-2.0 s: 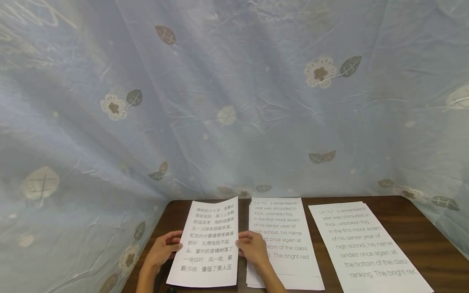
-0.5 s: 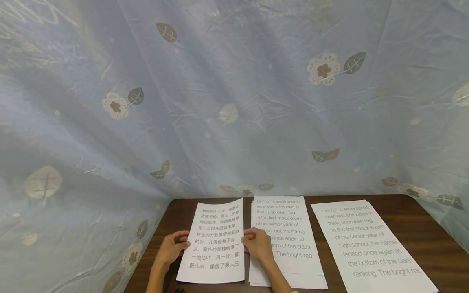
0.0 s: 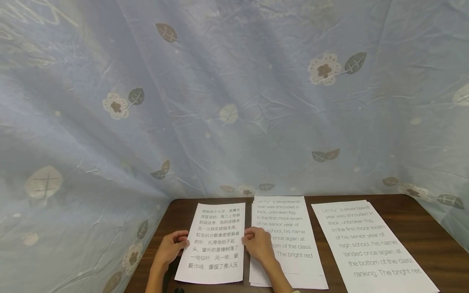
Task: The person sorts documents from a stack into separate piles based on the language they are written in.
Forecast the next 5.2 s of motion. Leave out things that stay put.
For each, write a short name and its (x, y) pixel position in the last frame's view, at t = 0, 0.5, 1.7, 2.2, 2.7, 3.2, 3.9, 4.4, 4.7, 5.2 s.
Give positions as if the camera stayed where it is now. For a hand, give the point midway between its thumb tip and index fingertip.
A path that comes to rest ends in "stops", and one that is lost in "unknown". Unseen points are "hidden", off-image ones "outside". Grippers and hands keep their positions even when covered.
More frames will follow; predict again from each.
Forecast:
left hand: (188, 237) (188, 234) (231, 228) (242, 227) (251, 226) (250, 227) (253, 231) (253, 229) stops
right hand: (243, 235) (248, 235) (289, 230) (302, 232) (310, 231) (312, 233) (311, 234) (309, 233) (308, 231) (311, 227)

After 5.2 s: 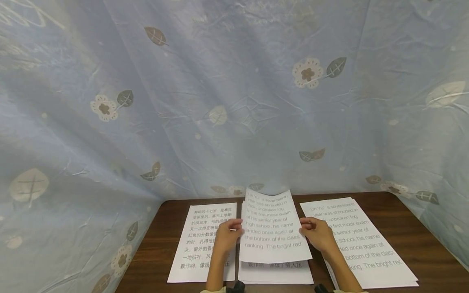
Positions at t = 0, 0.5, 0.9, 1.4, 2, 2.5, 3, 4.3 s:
sheet with English text: (272, 226) (271, 225) (271, 226) (272, 227) (274, 228) (285, 228) (296, 229) (328, 232)
left hand: (242, 225) (241, 225) (241, 226) (242, 226) (245, 227) (255, 227) (265, 228) (296, 231)
right hand: (299, 225) (299, 225) (299, 225) (300, 226) (302, 226) (313, 226) (323, 226) (357, 229)

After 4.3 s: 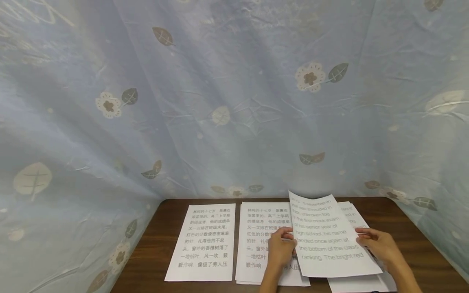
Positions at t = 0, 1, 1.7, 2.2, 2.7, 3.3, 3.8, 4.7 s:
sheet with English text: (326, 235) (347, 238) (350, 242) (349, 243) (350, 243) (343, 242) stops
left hand: (294, 233) (314, 237) (318, 239) (318, 241) (318, 241) (310, 236) (299, 235) (266, 231)
right hand: (355, 232) (376, 237) (377, 240) (377, 241) (378, 242) (370, 237) (345, 234) (309, 232)

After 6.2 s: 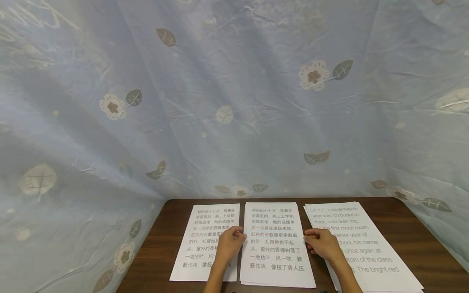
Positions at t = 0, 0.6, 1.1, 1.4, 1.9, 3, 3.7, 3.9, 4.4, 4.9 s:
sheet with Chinese text: (274, 240) (274, 240) (274, 241) (274, 241) (274, 240) (270, 238) (240, 236) (234, 237) (218, 240) (206, 244)
left hand: (244, 231) (244, 234) (246, 233) (246, 233) (246, 233) (241, 230) (212, 230) (206, 231) (190, 236) (181, 239)
right hand: (303, 235) (302, 236) (301, 236) (301, 235) (300, 234) (295, 230) (268, 229) (260, 228) (244, 232) (231, 236)

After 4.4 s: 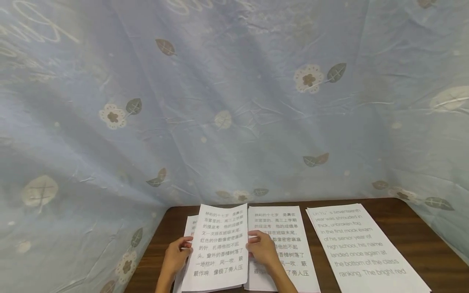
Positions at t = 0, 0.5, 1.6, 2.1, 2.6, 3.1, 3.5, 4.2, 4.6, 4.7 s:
sheet with Chinese text: (220, 246) (209, 250) stops
left hand: (192, 243) (183, 247) (181, 241) (180, 241) (185, 240) (205, 235) (221, 232) (243, 229) (252, 231) (252, 231)
right hand: (247, 238) (234, 242) (234, 240) (233, 241) (236, 242) (253, 238) (270, 235) (299, 234) (304, 233) (305, 234)

